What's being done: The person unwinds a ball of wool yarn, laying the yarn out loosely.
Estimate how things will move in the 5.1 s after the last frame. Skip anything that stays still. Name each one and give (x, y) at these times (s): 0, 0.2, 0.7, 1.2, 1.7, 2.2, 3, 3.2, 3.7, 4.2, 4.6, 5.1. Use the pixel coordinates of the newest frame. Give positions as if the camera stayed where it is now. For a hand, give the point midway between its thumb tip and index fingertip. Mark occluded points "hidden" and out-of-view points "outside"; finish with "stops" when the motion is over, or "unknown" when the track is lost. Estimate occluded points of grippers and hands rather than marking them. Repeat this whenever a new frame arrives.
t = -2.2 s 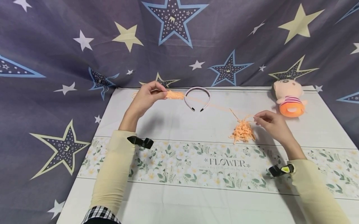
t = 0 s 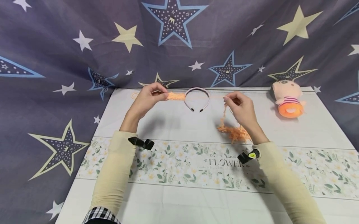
small orange yarn skein: (176, 96) (176, 96) (174, 95) (169, 96) (166, 94) (170, 95) (181, 99) (183, 101) (184, 102) (182, 100) (180, 100) (175, 98)
loose tangle of orange yarn: (236, 132) (239, 132) (238, 132) (239, 132) (243, 130) (242, 129) (236, 129) (236, 129) (246, 131) (234, 130) (238, 131) (240, 131)
left hand: (165, 94) (165, 94) (162, 95) (158, 94) (154, 92) (159, 93) (170, 97) (172, 99) (173, 100) (171, 99) (169, 98) (164, 97)
right hand: (221, 98) (232, 97) (255, 99) (277, 103) (297, 111) (269, 121) (233, 108) (215, 105) (196, 106) (219, 103) (234, 104) (255, 106)

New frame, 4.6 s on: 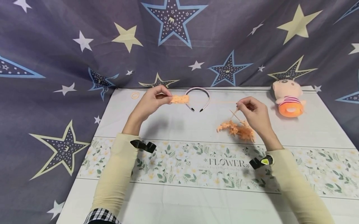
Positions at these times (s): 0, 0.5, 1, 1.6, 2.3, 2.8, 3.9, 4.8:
small orange yarn skein: (179, 100) (175, 98) (172, 98) (170, 98) (168, 97) (167, 97) (181, 101) (180, 101)
loose tangle of orange yarn: (238, 131) (240, 131) (241, 130) (241, 130) (242, 130) (242, 130) (231, 129) (231, 130)
left hand: (169, 98) (164, 96) (162, 96) (160, 95) (157, 95) (157, 95) (170, 98) (169, 98)
right hand: (234, 104) (255, 106) (275, 111) (291, 113) (301, 115) (292, 118) (211, 104) (217, 107)

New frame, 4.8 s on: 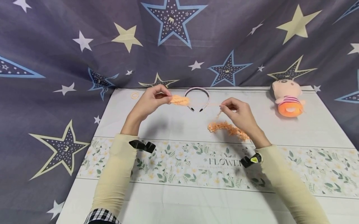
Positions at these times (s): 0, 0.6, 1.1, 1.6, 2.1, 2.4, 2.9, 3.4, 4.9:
small orange yarn skein: (179, 101) (173, 99) (171, 99) (171, 99) (179, 100) (181, 105) (188, 107) (190, 106) (178, 99)
loose tangle of orange yarn: (231, 130) (238, 131) stops
left hand: (169, 98) (162, 97) (159, 95) (160, 96) (169, 98) (171, 99) (178, 102) (183, 102) (174, 97)
right hand: (217, 106) (255, 113) (276, 115) (275, 118) (255, 121) (246, 115) (200, 110) (195, 110) (240, 104)

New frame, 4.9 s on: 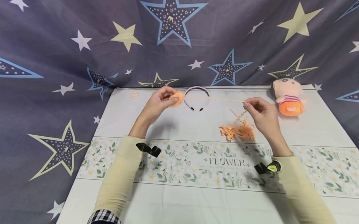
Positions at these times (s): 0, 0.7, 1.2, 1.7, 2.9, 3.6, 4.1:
small orange yarn skein: (177, 98) (173, 95) (167, 92) (159, 87) (167, 86) (188, 99) (191, 104)
left hand: (174, 97) (171, 94) (166, 91) (157, 86) (163, 86) (184, 97) (187, 100)
right hand: (240, 103) (266, 109) (292, 111) (312, 114) (268, 126) (207, 107) (193, 109)

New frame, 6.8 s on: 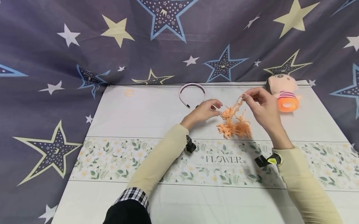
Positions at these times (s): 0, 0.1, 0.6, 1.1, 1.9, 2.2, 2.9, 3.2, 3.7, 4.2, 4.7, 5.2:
small orange yarn skein: (228, 114) (228, 114) (230, 115) (221, 105) (223, 115) (222, 116) (199, 98) (194, 95) (198, 95) (199, 97) (186, 98) (177, 95)
left hand: (218, 109) (220, 111) (224, 114) (214, 106) (218, 115) (215, 115) (195, 97) (189, 95) (193, 95) (194, 96) (182, 97) (172, 95)
right hand: (240, 95) (241, 95) (241, 97) (241, 95) (241, 96) (241, 96) (243, 103) (237, 114) (225, 110) (201, 110) (229, 99) (259, 103)

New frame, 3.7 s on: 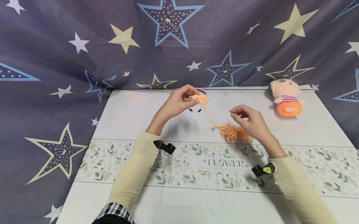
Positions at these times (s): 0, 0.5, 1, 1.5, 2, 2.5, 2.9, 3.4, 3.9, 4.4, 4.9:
small orange yarn skein: (200, 99) (201, 100) (188, 101) (179, 98) (170, 90) (166, 89) (160, 89) (169, 90) (185, 97) (194, 98) (182, 100)
left hand: (196, 98) (196, 99) (185, 100) (175, 98) (168, 89) (163, 90) (157, 89) (165, 90) (182, 96) (189, 97) (177, 98)
right hand: (227, 113) (203, 113) (230, 102) (260, 107) (274, 113) (289, 110) (306, 110) (274, 123) (228, 109) (193, 112) (223, 98)

